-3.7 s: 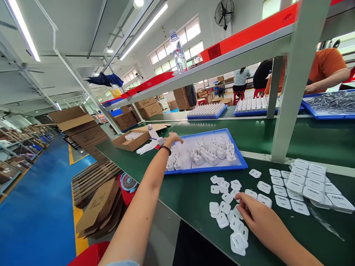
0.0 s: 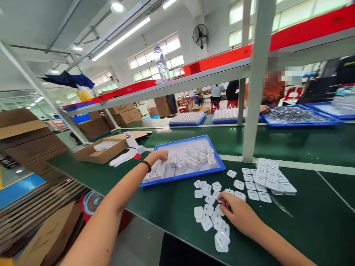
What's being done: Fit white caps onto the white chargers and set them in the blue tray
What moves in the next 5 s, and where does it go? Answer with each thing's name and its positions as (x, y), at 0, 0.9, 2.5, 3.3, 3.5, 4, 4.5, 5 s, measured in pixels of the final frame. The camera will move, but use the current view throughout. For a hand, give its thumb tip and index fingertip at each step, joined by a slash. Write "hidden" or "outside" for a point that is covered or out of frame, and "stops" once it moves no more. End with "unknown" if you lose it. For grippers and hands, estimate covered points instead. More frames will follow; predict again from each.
pair of white chargers: hidden outside (230, 182) (224, 177) (222, 176) (228, 184) (227, 180) (228, 181)
left hand: (174, 158)/(173, 154) (228, 178)/(231, 173) (229, 185)/(238, 173) unknown
right hand: (223, 204)/(218, 204) (337, 191)/(340, 184) (225, 193)/(231, 158) (228, 171)/(232, 170) (228, 169)/(234, 171) (231, 170)/(239, 175) (235, 166)/(244, 172) (230, 171)/(237, 174)

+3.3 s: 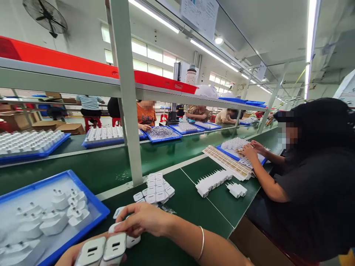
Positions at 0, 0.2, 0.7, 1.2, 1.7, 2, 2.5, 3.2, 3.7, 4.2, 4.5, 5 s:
pair of white chargers: (102, 254) (99, 255) (111, 260) (109, 253) (112, 254) (112, 251) (109, 252) (91, 257) (93, 263) outside outside (98, 260)
white square cap: hidden hidden hidden hidden hidden hidden hidden (115, 234) (109, 245) (113, 250) (112, 248) (113, 243)
right hand: (109, 236)/(119, 227) (111, 230)/(121, 226) (115, 229)/(130, 225) (121, 218)/(135, 218) (115, 231)/(127, 227) (116, 229)/(128, 226) (115, 230)/(131, 223) (112, 240)/(123, 242) (107, 248)/(124, 248) (110, 251)/(129, 249) (109, 247)/(129, 250) (108, 245)/(130, 244)

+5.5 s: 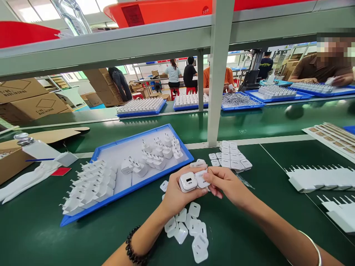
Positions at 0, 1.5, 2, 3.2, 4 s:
pair of white chargers: (194, 181) (191, 180) (194, 182) (197, 184) (201, 187)
white square cap: (202, 179) (199, 172) (201, 173) (204, 176) (207, 183)
white square cap: hidden (196, 183) (196, 185) (198, 186) (197, 191)
left hand: (208, 192)/(206, 172) (200, 180)/(202, 165) (200, 182)/(203, 166) (201, 183)/(205, 168) (206, 189)/(210, 174)
right hand: (201, 174)/(212, 185) (197, 182)/(207, 194) (196, 183)/(205, 194) (195, 187)/(207, 195) (190, 194)/(196, 173)

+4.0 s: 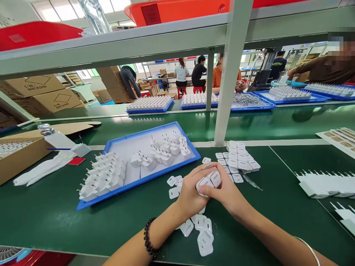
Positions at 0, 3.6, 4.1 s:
pair of white chargers: hidden outside (223, 178)
left hand: (213, 185)/(218, 170) (198, 168)/(199, 147) (223, 184)/(229, 167)
right hand: (198, 188)/(204, 169) outside (222, 192)/(216, 157)

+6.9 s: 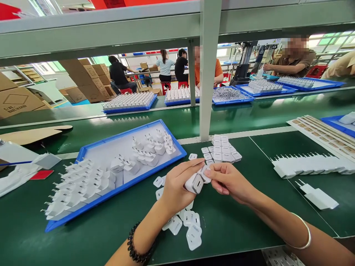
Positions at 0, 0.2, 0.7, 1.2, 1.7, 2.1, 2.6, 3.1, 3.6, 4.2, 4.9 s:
white square cap: (205, 174) (206, 174) (206, 174) (207, 175) (207, 173) (206, 173) (206, 179) (208, 184) (206, 175) (203, 170) (203, 171)
white square cap: hidden hidden hidden hidden hidden hidden hidden hidden (220, 153) (198, 181) (199, 182)
left hand: (198, 179)/(207, 166) (200, 179)/(207, 165) (205, 181)/(208, 166) (204, 182)/(209, 168) (210, 183)/(209, 166) (212, 185)/(209, 167) (210, 194)/(210, 170) (214, 197)/(215, 178) (210, 187)/(211, 167) (199, 177)/(206, 163) (198, 178)/(207, 165)
right hand: (203, 170)/(213, 182) (204, 170)/(214, 183) (204, 171)/(215, 183) (205, 173)/(214, 184) (204, 170)/(213, 185) (203, 173)/(222, 185) (211, 166)/(220, 193) (204, 173)/(223, 196) (221, 152)/(221, 159) (198, 180)/(208, 190) (199, 179)/(211, 191)

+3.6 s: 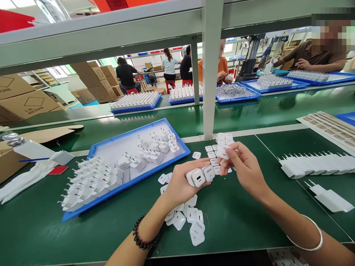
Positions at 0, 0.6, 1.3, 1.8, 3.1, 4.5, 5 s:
pair of white chargers: (200, 176) (199, 175) (199, 177) (201, 176) (208, 181) (121, 165) hidden
white square cap: (209, 173) (206, 168) (206, 169) (208, 168) (216, 178) hidden hidden
white square cap: (223, 151) (201, 178) (202, 179) (202, 178) (202, 183) hidden hidden
left hand: (213, 184)/(214, 165) (202, 175)/(209, 161) (201, 175)/(210, 163) (203, 175)/(210, 163) (223, 192)/(219, 171) (131, 158)/(131, 151) unknown
right hand: (224, 150)/(225, 157) (201, 177)/(211, 188) (202, 177)/(214, 189) (203, 175)/(210, 186) (206, 172)/(203, 170) (202, 173)/(200, 176) (202, 175)/(199, 177)

